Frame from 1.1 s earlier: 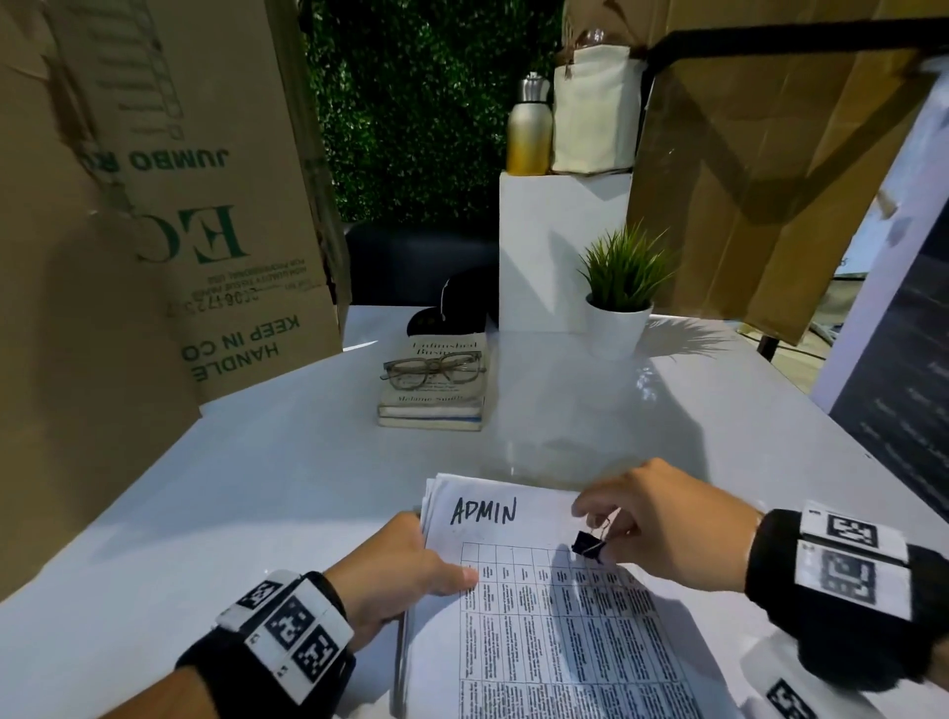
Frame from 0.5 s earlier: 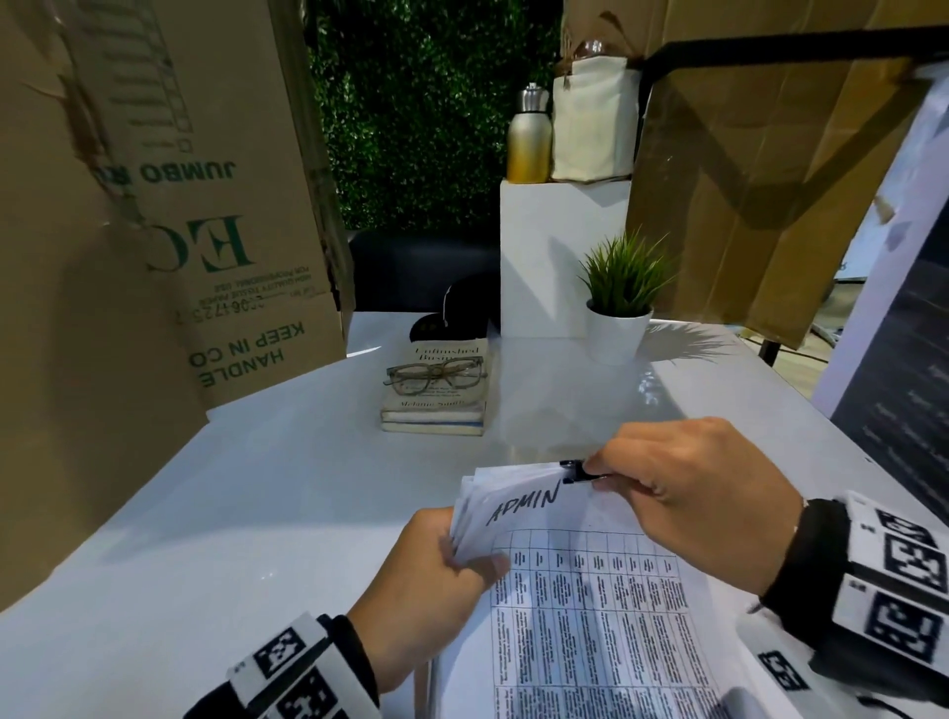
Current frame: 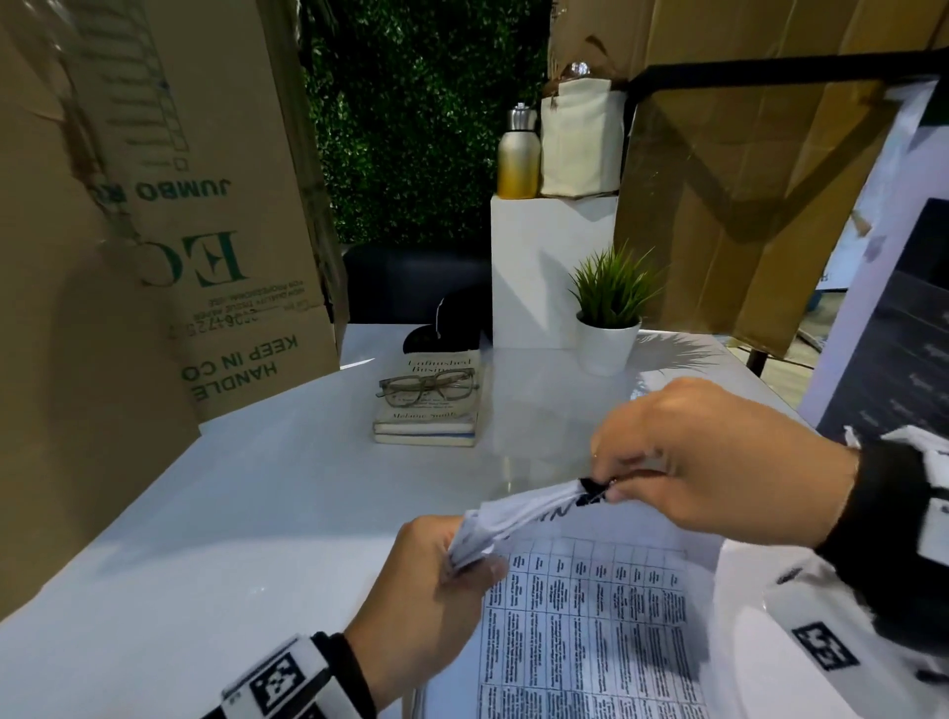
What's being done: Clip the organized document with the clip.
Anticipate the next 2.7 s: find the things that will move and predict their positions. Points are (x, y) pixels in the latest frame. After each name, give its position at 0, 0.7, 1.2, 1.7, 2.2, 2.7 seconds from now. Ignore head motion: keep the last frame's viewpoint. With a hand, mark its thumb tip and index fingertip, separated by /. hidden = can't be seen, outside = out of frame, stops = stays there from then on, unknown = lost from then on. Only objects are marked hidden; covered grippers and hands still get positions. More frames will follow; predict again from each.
black binder clip: (592, 491) (617, 464) (652, 481) (578, 492) (590, 511) (580, 423)
paper stack marked ADMIN: (575, 623) (615, 607) (652, 627) (624, 628) (624, 649) (592, 495)
left hand: (502, 556)/(494, 563) (522, 558)/(534, 532) (555, 567)/(558, 536) (499, 514)/(456, 436) outside (524, 610)/(540, 567)
right hand: (601, 503)/(599, 498) (594, 484)/(635, 460) (627, 523)/(627, 508) (721, 575)/(693, 497) outside (699, 636)/(682, 585)

